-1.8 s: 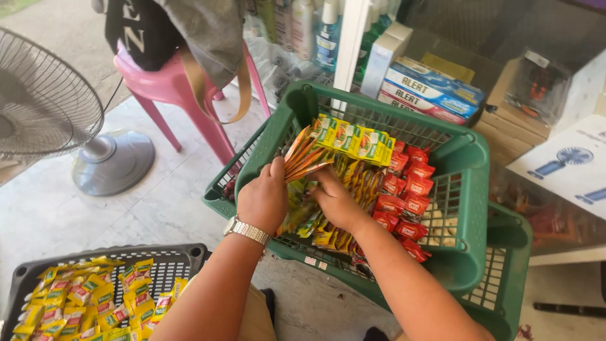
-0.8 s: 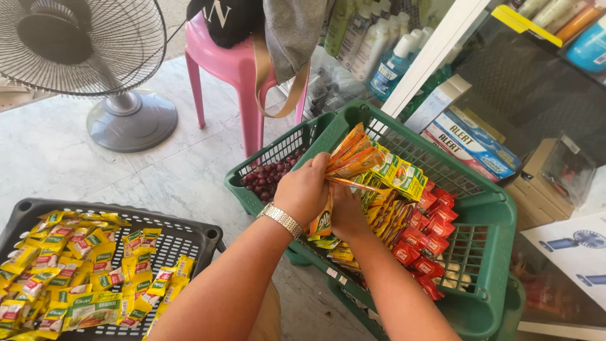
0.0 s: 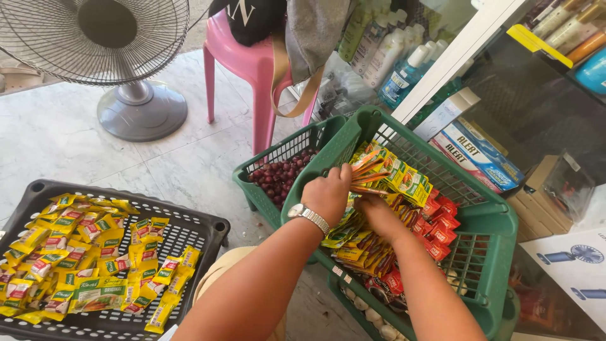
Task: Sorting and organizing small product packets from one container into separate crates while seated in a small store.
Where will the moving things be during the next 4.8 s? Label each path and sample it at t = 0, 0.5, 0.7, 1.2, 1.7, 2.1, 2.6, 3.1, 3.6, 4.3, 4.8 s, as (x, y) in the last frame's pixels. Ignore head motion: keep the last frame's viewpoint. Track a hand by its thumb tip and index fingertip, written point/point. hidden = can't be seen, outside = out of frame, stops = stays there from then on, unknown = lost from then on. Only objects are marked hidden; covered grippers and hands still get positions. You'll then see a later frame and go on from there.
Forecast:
bundle of orange drink sachets: (364, 173) (356, 179) (355, 180) (350, 178) (346, 180) (345, 181) (333, 197) stops
black plastic crate: (109, 265) (109, 265) (109, 265) (109, 265) (109, 265) (109, 265) (109, 265) (109, 265) (109, 265) (109, 265) (77, 290)
left hand: (340, 186)/(343, 167) (340, 207)/(342, 183) (339, 208)/(342, 192) (343, 212)/(348, 190) (342, 205)/(339, 200) (339, 217)/(339, 202) (350, 236)/(351, 228) (382, 267)/(384, 260) (331, 317)/(344, 307) outside/(143, 333) outside/(61, 331)
right hand: (360, 202)/(355, 197) (370, 185)/(363, 180) (370, 185)/(369, 177) (357, 180)/(356, 169) (344, 185)/(346, 174) (347, 192)/(350, 176) (359, 221)/(361, 204) (452, 325)/(455, 307) (463, 318)/(458, 300) (286, 322)/(283, 291) (293, 328)/(282, 304)

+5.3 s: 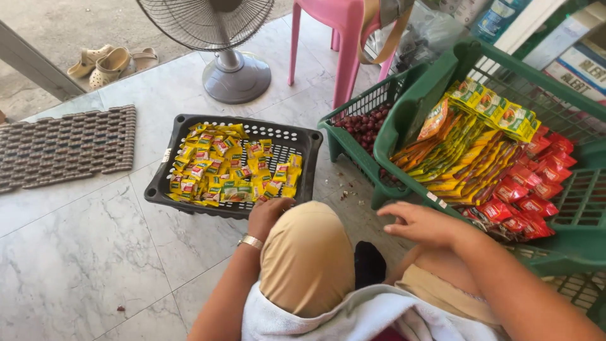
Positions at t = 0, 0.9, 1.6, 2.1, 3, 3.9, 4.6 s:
black plastic crate: (237, 166) (249, 178) (252, 191) stops
strip of yellow seasoning packets: (287, 177) (287, 177) (287, 177) (287, 177) (281, 186) (232, 66) (203, 76)
left hand: (291, 211)/(292, 204) (195, 163)/(201, 157) (263, 155)/(269, 152) (256, 149)/(261, 145) (235, 155)/(241, 149) (259, 136)/(268, 121) (253, 117)/(258, 122)
right hand: (387, 231)/(379, 217) (307, 222)/(298, 220) (306, 179)/(301, 177) (292, 179)/(284, 162) (297, 198)/(284, 191) (287, 120)/(273, 109) (273, 122)/(261, 116)

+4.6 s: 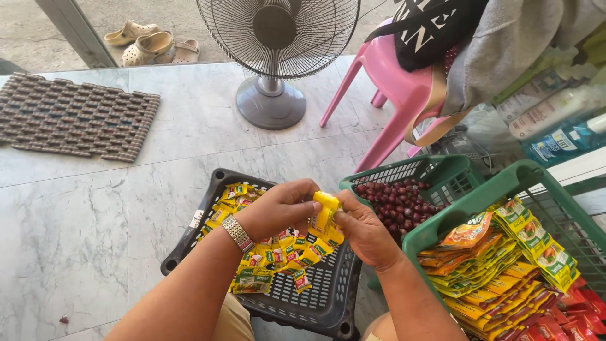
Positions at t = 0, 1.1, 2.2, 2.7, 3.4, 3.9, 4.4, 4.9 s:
strip of yellow seasoning packets: (325, 214) (349, 213) (337, 235) (333, 245) (341, 249) (342, 238) (353, 220) (326, 204)
left hand: (319, 207)/(320, 209) (316, 227)/(307, 219) (316, 241)/(315, 231) (312, 239)/(312, 236) (313, 252)/(316, 242) (315, 259)/(323, 221) (307, 257)/(315, 224) (302, 228)/(288, 214)
right hand: (336, 215)/(322, 199) (351, 200)/(349, 190) (346, 222)/(342, 208) (327, 240)/(330, 237) (338, 238)/(331, 233) (353, 216)/(349, 209) (406, 189)/(409, 181) (345, 214)/(342, 191)

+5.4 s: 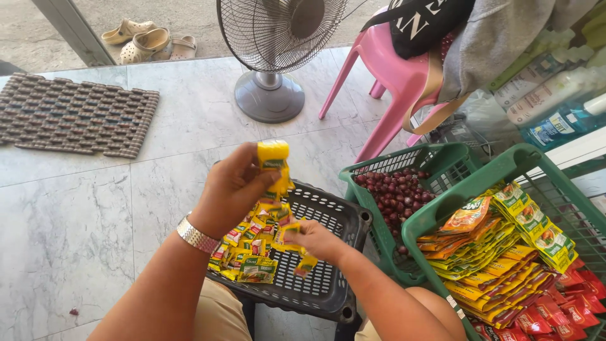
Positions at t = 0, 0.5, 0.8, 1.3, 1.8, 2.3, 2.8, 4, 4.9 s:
strip of yellow seasoning packets: (276, 189) (300, 226) (298, 229) (312, 242) (328, 246) (330, 252) (328, 251) (316, 253) (325, 252)
left hand: (278, 179)/(273, 166) (273, 211)/(268, 200) (278, 209)/(282, 197) (300, 243)/(310, 222) (312, 252)/(314, 242) (321, 255)/(325, 254) (316, 254)/(321, 249) (322, 241)/(326, 248) (315, 262)/(319, 243)
right hand: (285, 235)/(279, 232) (314, 214)/(300, 212) (307, 233)/(296, 217) (318, 242)/(309, 240) (350, 244)/(344, 238) (342, 253)/(338, 244) (337, 255)/(338, 248) (338, 247)/(330, 242) (330, 265)/(323, 256)

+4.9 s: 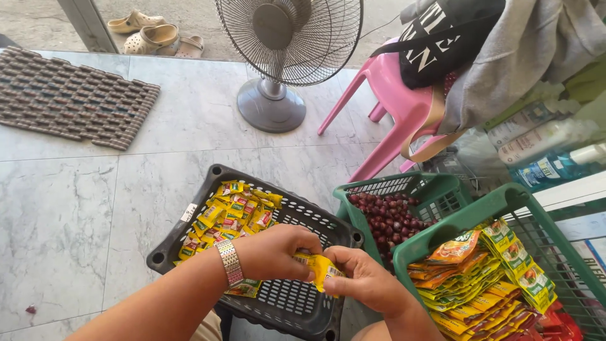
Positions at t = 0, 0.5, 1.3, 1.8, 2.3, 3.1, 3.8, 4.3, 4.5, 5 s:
strip of yellow seasoning packets: (322, 271) (332, 283) (330, 277) (315, 228) (319, 222) (305, 223) (302, 226) (275, 278) (284, 273) (310, 273)
left hand: (311, 280)/(316, 260) (319, 290)/(324, 283) (316, 273)/(316, 276) (258, 202)/(261, 206) (234, 189)/(237, 195) (242, 195)/(243, 199) (244, 199)/(242, 201) (277, 243)/(276, 241) (290, 262)/(291, 262) (298, 271)/(299, 266)
right hand: (326, 285)/(318, 275) (344, 295)/(347, 291) (346, 298)/(339, 277) (363, 266)/(356, 253) (385, 256)/(378, 244) (374, 234)/(364, 235) (352, 237)/(346, 230) (307, 272)/(302, 240) (291, 296)/(283, 255) (313, 285)/(311, 275)

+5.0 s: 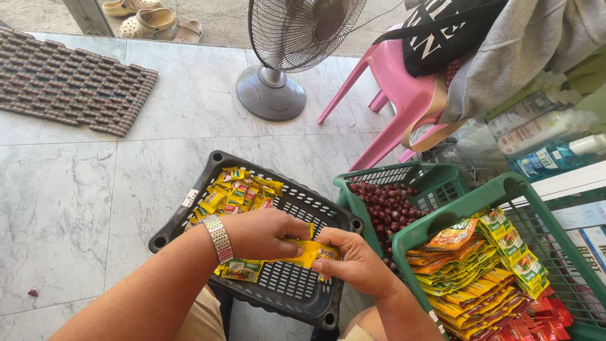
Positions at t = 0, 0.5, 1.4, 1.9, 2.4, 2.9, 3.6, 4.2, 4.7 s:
strip of yellow seasoning packets: (311, 254) (312, 261) (314, 258) (314, 258) (322, 262) (350, 252) (332, 239) (324, 238) (321, 248)
left hand: (299, 252)/(300, 248) (302, 259)/(303, 252) (317, 256)/(313, 254) (320, 251)/(316, 254) (309, 268)/(313, 255) (276, 217)/(277, 211) (314, 258)/(320, 235) (315, 251)/(319, 234) (312, 258)/(318, 241)
right hand: (314, 265)/(312, 256) (316, 265)/(320, 266) (322, 256)/(322, 251) (327, 253)/(331, 255) (322, 269)/(329, 268) (362, 233)/(369, 237) (357, 217)/(354, 214) (345, 240)/(336, 215) (330, 248)/(329, 245)

